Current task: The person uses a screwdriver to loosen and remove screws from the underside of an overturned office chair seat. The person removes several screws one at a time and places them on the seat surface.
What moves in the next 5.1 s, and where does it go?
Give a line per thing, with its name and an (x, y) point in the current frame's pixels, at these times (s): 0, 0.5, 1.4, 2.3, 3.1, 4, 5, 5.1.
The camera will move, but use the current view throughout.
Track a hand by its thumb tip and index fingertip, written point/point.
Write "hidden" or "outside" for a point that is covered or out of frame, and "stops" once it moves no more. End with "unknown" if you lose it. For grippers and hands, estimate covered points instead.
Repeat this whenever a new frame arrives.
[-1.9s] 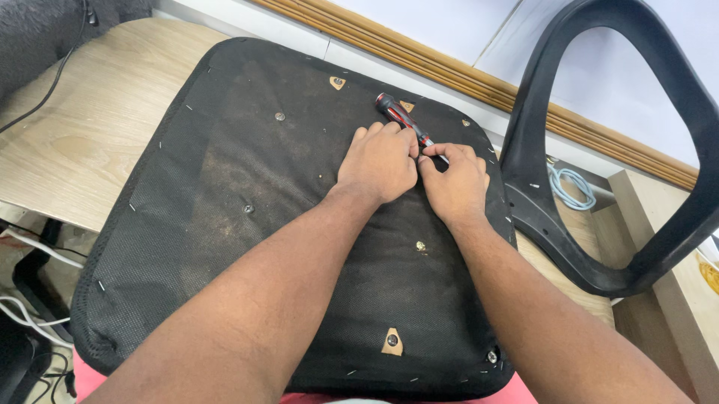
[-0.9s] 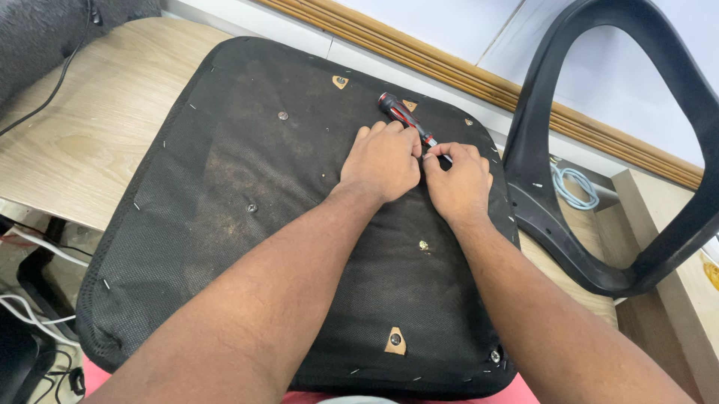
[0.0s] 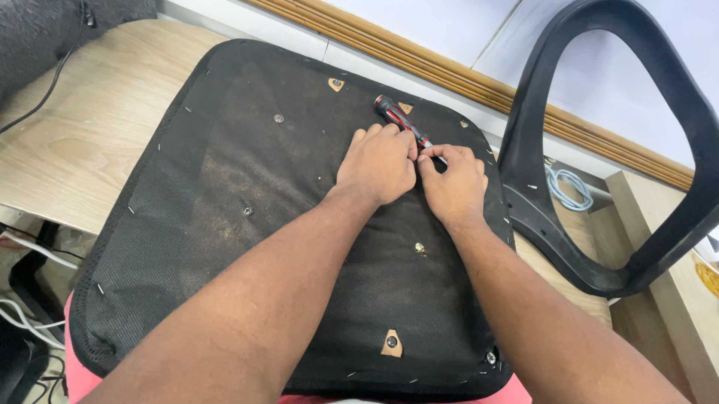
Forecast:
red and black screwdriver: (419, 137) (419, 137) (420, 139) (469, 106) (465, 113) (460, 116) (457, 108) (465, 113)
left hand: (408, 160)/(409, 158) (407, 160)/(408, 158) (406, 161)/(409, 158) (421, 171)/(415, 157) (415, 166)/(413, 161) (413, 165)/(410, 159) stops
right hand: (421, 160)/(425, 157) (420, 161)/(423, 159) (424, 163)/(430, 147) (445, 129)/(440, 123) (443, 139)/(437, 129) (430, 138)/(427, 125) (428, 138)/(426, 135) (429, 138)/(428, 134)

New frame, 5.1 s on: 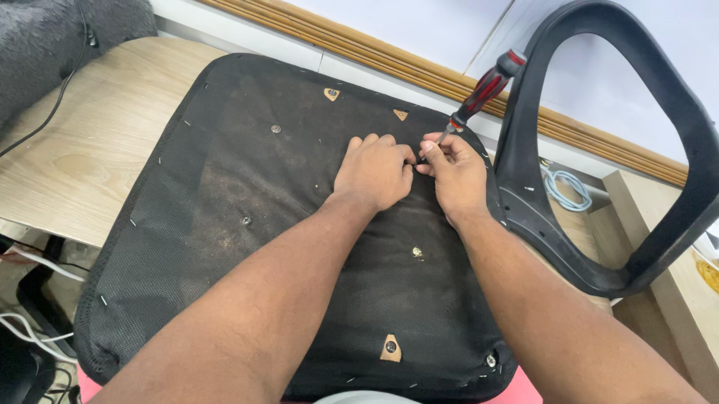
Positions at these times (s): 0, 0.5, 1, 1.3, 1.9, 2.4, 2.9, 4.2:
red and black screwdriver: (460, 118) (464, 121) (457, 115) (456, 115) (459, 115) (462, 119) (452, 118) (483, 128)
black screw: hidden (417, 166) (416, 164) (416, 165) (417, 165) (417, 165) hidden (396, 167)
left hand: (407, 169)/(406, 166) (408, 167)/(405, 166) (408, 168)/(406, 166) (408, 167)/(406, 165) (408, 167)/(405, 166) (407, 168)/(406, 165) (407, 169)/(405, 164) (390, 169)/(388, 165)
right hand: (426, 143)/(425, 139) (430, 145)/(424, 140) (427, 145)/(426, 142) (429, 146)/(426, 140) (429, 145)/(429, 140) (431, 147)/(429, 140) (426, 148)/(424, 141) (442, 147)/(443, 141)

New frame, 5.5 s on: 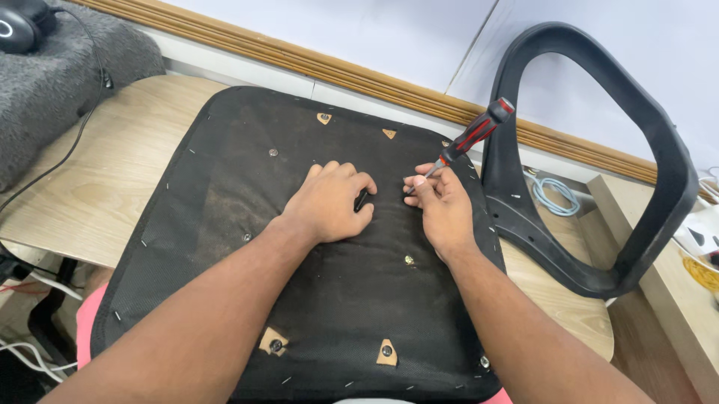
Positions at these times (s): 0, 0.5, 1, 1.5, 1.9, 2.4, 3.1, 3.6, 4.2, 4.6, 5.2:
red and black screwdriver: (452, 151) (453, 116) (447, 93) (454, 95) (454, 94) (453, 96) (438, 57) (438, 59) (441, 61) (445, 60) (439, 57)
black screw: (361, 200) (380, 174) (397, 150) (394, 139) (392, 129) (396, 111) (400, 115) stops
left hand: (370, 210)/(369, 194) (366, 176)/(367, 165) (390, 147)/(389, 141) (396, 125)/(387, 128) (396, 112)/(395, 104) (396, 116)/(399, 103) (398, 123)/(395, 113) (395, 123)/(394, 116) (392, 121)/(393, 122) (392, 120)/(391, 122) (399, 124)/(394, 121)
right hand: (419, 178)/(416, 170) (422, 140)/(420, 133) (417, 119)/(417, 112) (419, 117)/(420, 114) (420, 117)/(421, 115) (419, 118)/(420, 114) (413, 88)/(411, 80) (411, 90)/(408, 85) (411, 90)/(413, 88) (414, 88)/(414, 87) (409, 86)/(407, 82)

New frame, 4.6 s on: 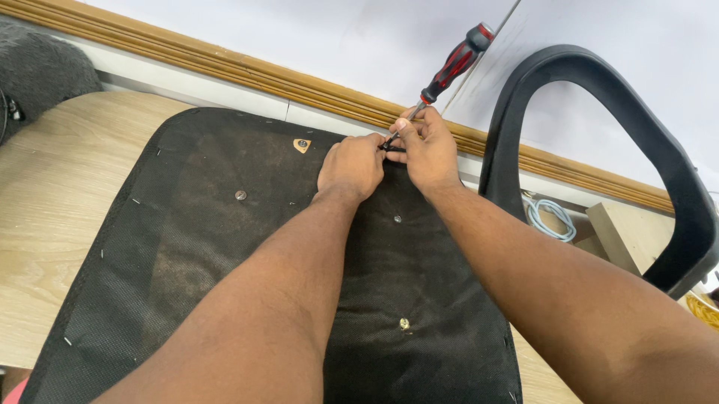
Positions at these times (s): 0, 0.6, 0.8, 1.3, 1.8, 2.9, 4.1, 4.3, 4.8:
red and black screwdriver: (430, 94) (424, 92) (420, 92) (452, 101) (416, 161) (422, 160) (412, 167) stops
right hand: (402, 121)/(401, 119) (397, 119)/(394, 115) (395, 121)/(397, 123) (419, 113)/(420, 118) (412, 173)/(418, 170) (428, 174)/(425, 168) (422, 177)/(423, 181) (427, 175)/(427, 180) (428, 174)/(427, 181)

